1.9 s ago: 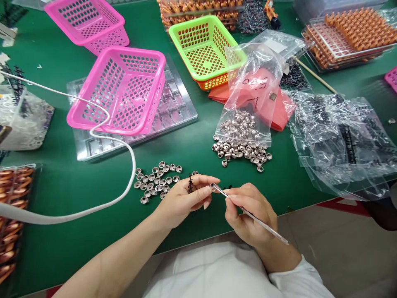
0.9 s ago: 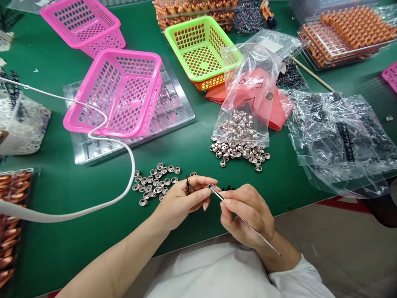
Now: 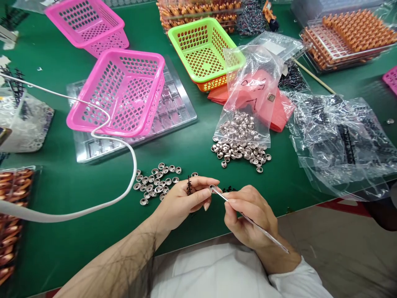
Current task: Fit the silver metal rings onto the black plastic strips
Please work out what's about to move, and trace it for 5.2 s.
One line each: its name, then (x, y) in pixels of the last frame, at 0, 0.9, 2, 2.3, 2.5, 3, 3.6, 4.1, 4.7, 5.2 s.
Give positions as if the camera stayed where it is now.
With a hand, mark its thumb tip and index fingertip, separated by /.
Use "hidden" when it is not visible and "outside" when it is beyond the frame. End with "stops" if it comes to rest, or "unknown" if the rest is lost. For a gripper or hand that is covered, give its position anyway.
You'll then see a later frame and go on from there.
metal tweezers: (250, 220) (250, 219) (249, 219) (249, 219) (249, 218) (249, 218) (250, 219) (251, 217) (252, 212) (253, 210)

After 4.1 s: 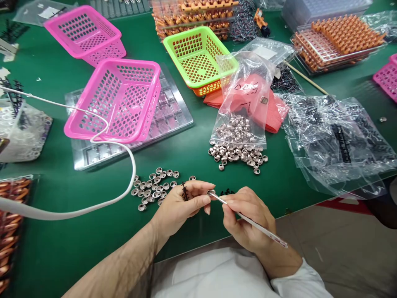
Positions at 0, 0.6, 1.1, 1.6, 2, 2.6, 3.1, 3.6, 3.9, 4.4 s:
metal tweezers: (248, 219) (249, 214) (250, 212) (249, 211) (250, 210) (251, 206) (252, 208) (253, 211) stops

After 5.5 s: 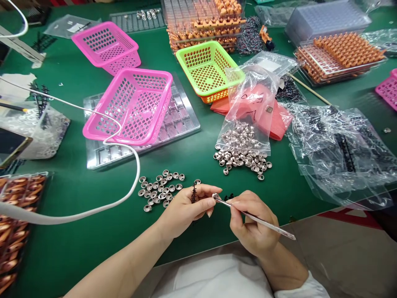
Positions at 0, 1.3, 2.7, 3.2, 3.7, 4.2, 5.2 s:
metal tweezers: (256, 219) (254, 221) (256, 223) (255, 223) (255, 223) (255, 224) (249, 232)
right hand: (233, 207)/(233, 208) (232, 208)/(232, 208) (234, 209)/(233, 209) (233, 210)/(232, 209) (233, 210)/(232, 208) (234, 209)/(233, 209) (230, 214)/(226, 214)

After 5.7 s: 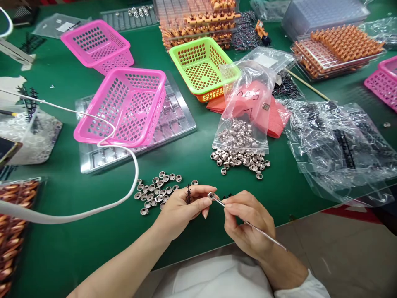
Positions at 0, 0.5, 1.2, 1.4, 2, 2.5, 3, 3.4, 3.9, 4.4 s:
metal tweezers: (249, 223) (249, 227) (250, 227) (250, 227) (252, 223) (254, 224) (253, 223) (261, 219) (261, 222) (258, 224)
right hand: (229, 210)/(226, 211) (230, 213)/(226, 214) (230, 213)/(227, 212) (231, 213)/(227, 212) (232, 210)/(229, 212) (233, 211)/(232, 212) (231, 211)/(229, 212) (239, 211)/(240, 210) (238, 213)/(241, 211) (234, 213)/(234, 213)

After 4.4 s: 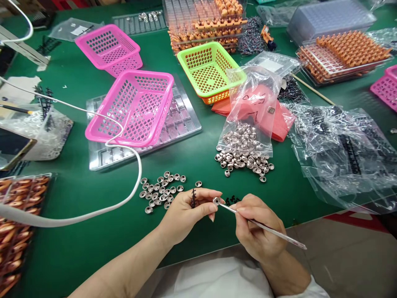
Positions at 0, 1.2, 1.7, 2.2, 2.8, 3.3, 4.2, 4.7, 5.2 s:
metal tweezers: (262, 226) (260, 220) (259, 221) (259, 221) (270, 222) (289, 215) (260, 184) (263, 187) (277, 193)
black plastic strip: (194, 198) (195, 197) (195, 197) (195, 197) (162, 199) (185, 196) (222, 193) (218, 193) (214, 193)
silver metal ring: (216, 201) (216, 199) (216, 200) (216, 200) (180, 190) hidden hidden hidden hidden
left hand: (221, 206)/(222, 196) (220, 204)/(222, 197) (221, 205)/(222, 197) (220, 203)/(221, 196) (178, 189)/(185, 181) (206, 200)/(205, 176) (217, 196)/(223, 199) (218, 186)/(219, 175) (227, 177)/(224, 176)
right hand: (238, 215)/(238, 214) (239, 210)/(239, 211) (238, 210)/(238, 211) (237, 211)/(237, 212) (245, 213)/(247, 214) (264, 204)/(267, 206) (245, 181)/(242, 176) (247, 184)/(244, 180) (258, 188)/(256, 185)

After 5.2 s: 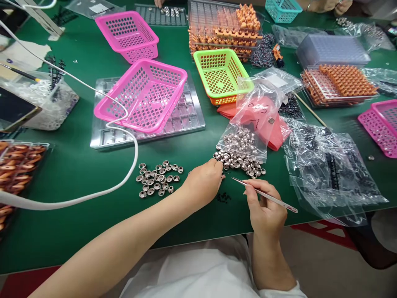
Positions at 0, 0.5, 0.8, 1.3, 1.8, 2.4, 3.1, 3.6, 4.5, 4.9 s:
metal tweezers: (265, 195) (262, 208) (259, 209) (249, 207) (246, 218) (242, 219) (245, 207) (242, 202) (252, 205) (262, 204)
black plastic strip: (207, 187) (203, 186) (204, 183) (204, 187) (210, 190) (210, 190) (208, 189) (207, 201) (200, 181) (195, 180)
silver metal ring: (223, 176) (214, 185) (216, 188) (219, 196) hidden hidden hidden (216, 213) (216, 196) (217, 191)
left hand: (221, 175)/(219, 174) (215, 188)/(217, 180) (218, 191)/(220, 188) (225, 202)/(225, 197) (211, 190)/(217, 184) (205, 187)/(213, 181) (206, 190)/(215, 183) (220, 221)/(222, 218) (221, 202)/(223, 193) (219, 196)/(221, 189)
right hand: (249, 188)/(247, 185) (246, 200)/(247, 199) (243, 201)/(246, 200) (234, 201)/(235, 198) (228, 210)/(230, 207) (224, 209)/(223, 207) (230, 201)/(230, 200) (232, 200)/(234, 200) (241, 201)/(241, 202) (248, 198)/(252, 197)

